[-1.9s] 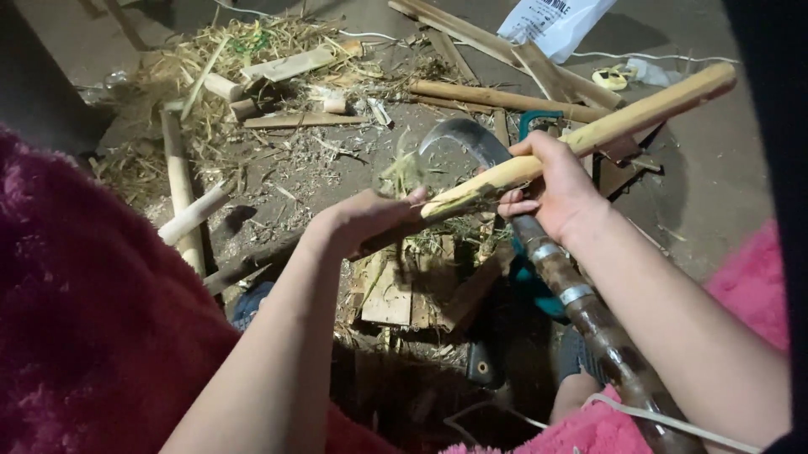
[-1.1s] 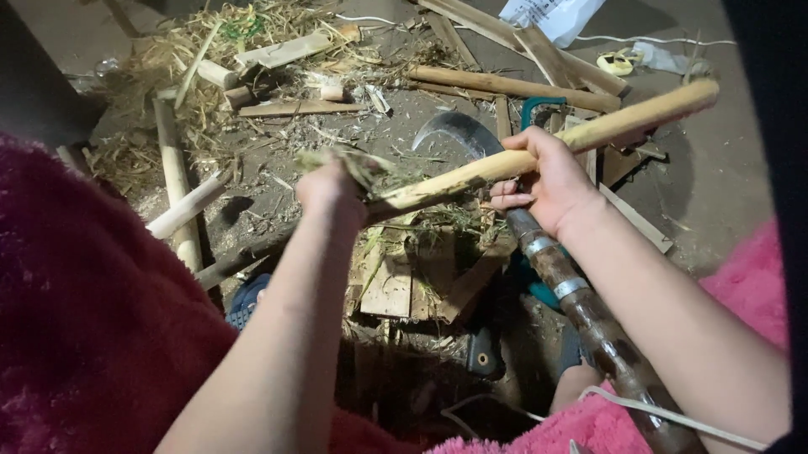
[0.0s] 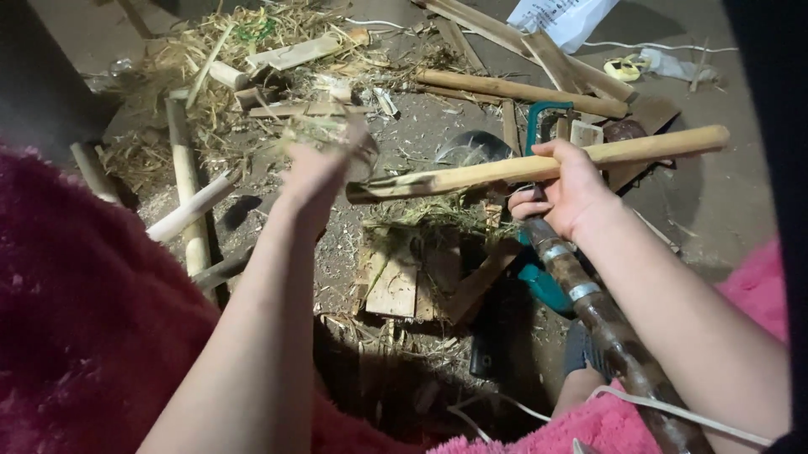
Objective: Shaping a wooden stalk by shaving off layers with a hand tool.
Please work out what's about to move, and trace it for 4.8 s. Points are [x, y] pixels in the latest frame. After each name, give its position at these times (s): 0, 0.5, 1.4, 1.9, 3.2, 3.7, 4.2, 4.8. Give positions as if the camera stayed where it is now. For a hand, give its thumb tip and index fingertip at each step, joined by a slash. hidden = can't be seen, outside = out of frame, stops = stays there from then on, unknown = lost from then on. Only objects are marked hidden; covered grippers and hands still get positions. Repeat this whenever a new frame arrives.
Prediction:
partly peeled wooden stick: [537, 166] [546, 164] [511, 175] [521, 175] [374, 105] [406, 103] [415, 100] [404, 108]
curved billhook with banded wooden handle: [559, 259] [557, 257] [549, 266] [561, 263] [524, 277] [538, 285] [553, 275] [550, 268]
bunch of green bark shavings: [322, 132] [363, 161] [269, 193] hidden hidden hidden hidden hidden
left hand: [357, 117]/[301, 140] [399, 188]/[384, 200] [326, 172]/[303, 180] [330, 146]/[318, 167] outside outside outside [369, 11]/outside
right hand: [535, 149]/[530, 164] [535, 150]/[525, 161] [527, 158]/[520, 171] [544, 156]/[539, 169] [454, 167]/[437, 173] [482, 190]/[470, 207] [481, 155]/[470, 190] [483, 164]/[468, 179]

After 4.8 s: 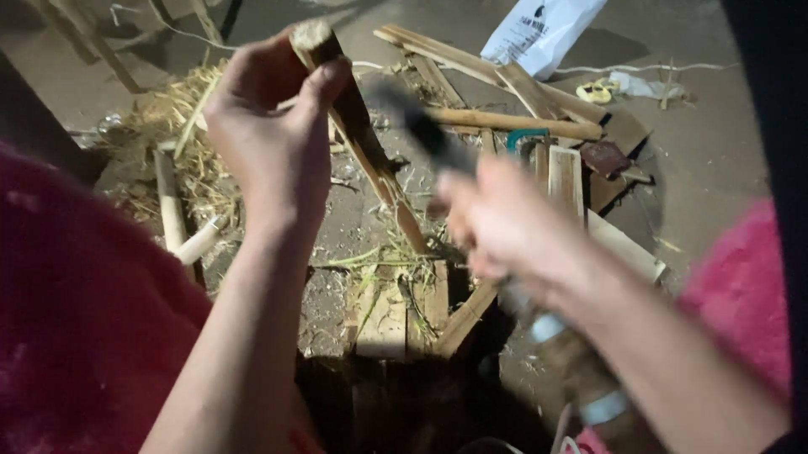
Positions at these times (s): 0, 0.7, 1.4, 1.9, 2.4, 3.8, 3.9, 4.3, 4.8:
curved billhook with banded wooden handle: [518, 290] [522, 277] [550, 250] [507, 301] [510, 315] [513, 307] [504, 314] stops
left hand: [332, 72]/[306, 40] [335, 65]/[312, 42] [348, 56]/[333, 38] [349, 62]/[331, 37] [352, 56]/[332, 36] [346, 50]/[328, 33] [341, 54]/[323, 38] [348, 55]/[325, 34] [353, 59]/[326, 42]
right hand: [449, 196]/[437, 211] [445, 175]/[433, 198] [458, 140]/[453, 160] [462, 213]/[447, 218] [451, 233]/[447, 238] [452, 162]/[453, 209] [453, 236]/[453, 245] [460, 217]/[440, 215] [433, 217]/[446, 238]

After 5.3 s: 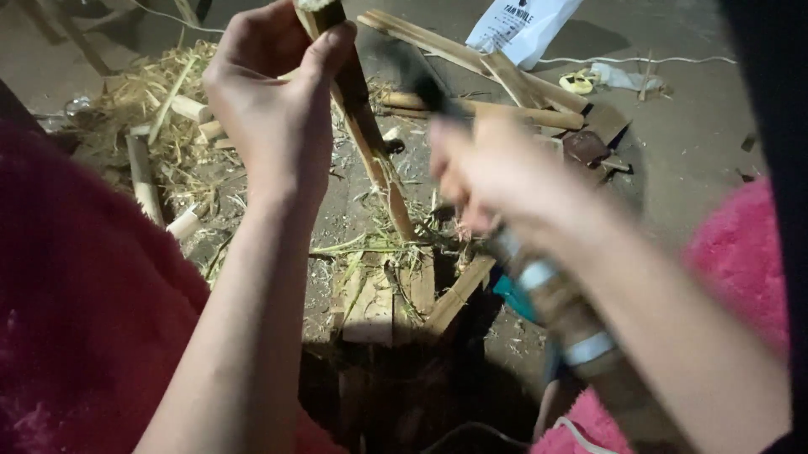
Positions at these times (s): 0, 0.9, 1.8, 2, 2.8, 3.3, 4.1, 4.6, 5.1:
partly peeled wooden stick: [367, 139] [373, 139] [373, 134] [375, 134] [377, 141] [357, 134] [350, 129] stops
curved billhook with banded wooden handle: [515, 250] [534, 220] [548, 207] [495, 287] [505, 334] [493, 292] [492, 258] [501, 259] [526, 243]
left hand: [341, 33]/[308, 9] [366, 35]/[335, 4] [373, 71]/[346, 41] [366, 81]/[343, 51] [364, 90]/[345, 60] [338, 66]/[315, 57] [338, 68]/[301, 52] [320, 27]/[287, 12] [318, 27]/[288, 39]
right hand: [428, 130]/[431, 170] [440, 94]/[439, 141] [449, 81]/[450, 129] [444, 212]/[434, 223] [451, 263]/[463, 280] [422, 170]/[419, 202] [406, 154]/[405, 193] [410, 152]/[409, 196] [419, 119]/[417, 161]

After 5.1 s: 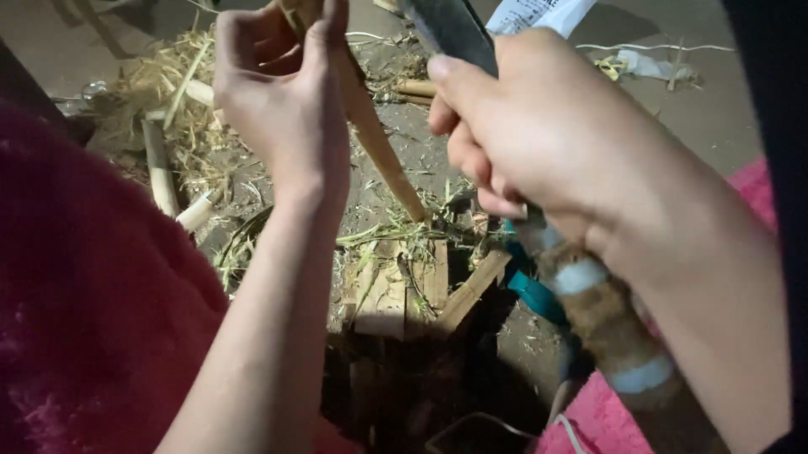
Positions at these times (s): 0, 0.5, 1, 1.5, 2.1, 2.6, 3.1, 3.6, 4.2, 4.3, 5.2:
partly peeled wooden stick: [364, 124] [367, 130] [372, 128] [361, 135] [349, 145] [341, 142] [342, 133] [342, 134] [368, 114] [364, 104] [372, 124]
curved billhook with banded wooden handle: [549, 240] [570, 245] [527, 264] [511, 283] [501, 313] [497, 312] [486, 291] [483, 283] [505, 283] [511, 273] [512, 305]
left hand: [336, 12]/[305, 26] [332, 8]/[301, 33] [343, 12]/[305, 27] [315, 34]/[266, 39] [290, 51]/[245, 55] [275, 30]/[251, 47] [280, 33]/[262, 40] [287, 42]/[274, 49] [323, 22]/[303, 16] [332, 13]/[310, 3] [353, 62]/[325, 42]
right hand: [438, 109]/[436, 153] [447, 104]/[443, 152] [438, 147]/[434, 185] [437, 169]/[432, 191] [435, 238]/[440, 246] [435, 232]/[444, 249] [420, 200]/[405, 224] [392, 164]/[388, 208] [429, 183]/[426, 207] [423, 158]/[422, 192] [459, 231]/[457, 234]

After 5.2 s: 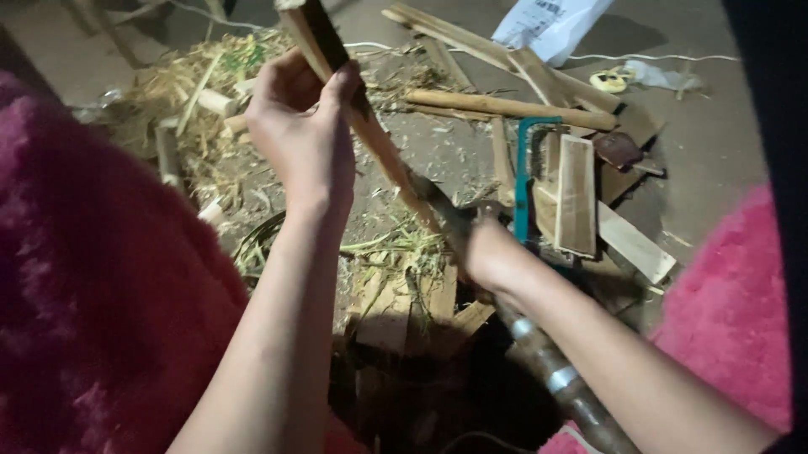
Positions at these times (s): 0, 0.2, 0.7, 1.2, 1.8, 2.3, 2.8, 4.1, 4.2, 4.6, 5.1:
partly peeled wooden stick: [370, 132] [378, 130] [388, 135] [391, 135] [375, 141] [370, 136] [367, 133] [336, 152] [336, 155] [335, 164] [352, 141]
curved billhook with banded wooden handle: [510, 313] [525, 256] [523, 264] [525, 286] [523, 322] [510, 293] [502, 288] [492, 321] [487, 325] [487, 333] [496, 312]
left hand: [351, 71]/[323, 52] [353, 70]/[331, 42] [363, 75]/[341, 50] [351, 79]/[330, 56] [338, 80]/[317, 69] [343, 76]/[314, 67] [345, 71]/[319, 63] [297, 86]/[262, 100] [289, 93]/[251, 105] [280, 117]/[244, 114] [308, 97]/[288, 74]
right hand: [457, 238]/[454, 241] [447, 160]/[445, 183] [443, 168]/[438, 197] [447, 170]/[436, 208] [458, 239]/[454, 262] [441, 203]/[435, 224] [432, 193]/[427, 221] [434, 237]/[436, 249] [425, 243]/[429, 255] [433, 258]/[430, 265] [407, 206]/[413, 246]

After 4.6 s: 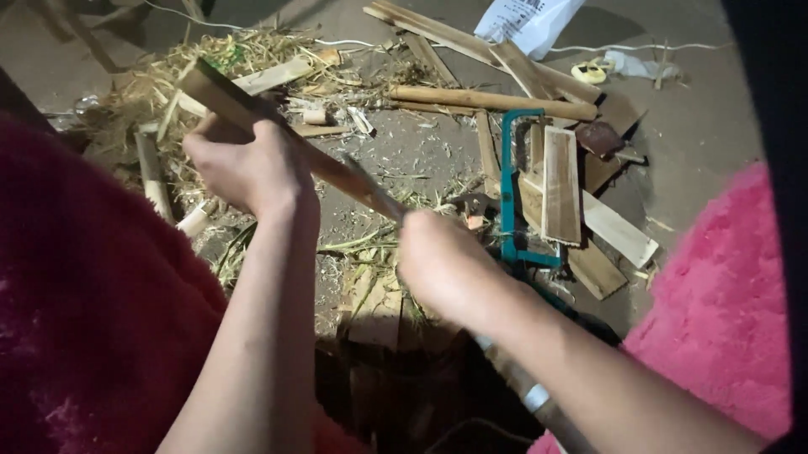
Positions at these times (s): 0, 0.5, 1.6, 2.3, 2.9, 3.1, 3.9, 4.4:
partly peeled wooden stick: [322, 164] [335, 140] [342, 146] [365, 139] [367, 136] [361, 143] [360, 138] [351, 148]
curved billhook with banded wooden handle: [475, 328] [482, 307] [488, 310] [518, 333] [515, 298] [526, 274] [511, 321] [500, 294]
left hand: [264, 119]/[228, 116] [289, 97]/[268, 75] [302, 104]/[280, 70] [340, 83]/[322, 70] [332, 74]/[307, 69] [323, 71]/[298, 56] [322, 103]/[301, 80] [314, 98]/[306, 79]
right hand: [420, 255]/[418, 262] [391, 204]/[398, 243] [415, 219]/[421, 244] [461, 253]/[457, 259] [445, 217]/[437, 231] [442, 178]/[432, 209] [420, 210]/[423, 234] [443, 214]/[436, 230]

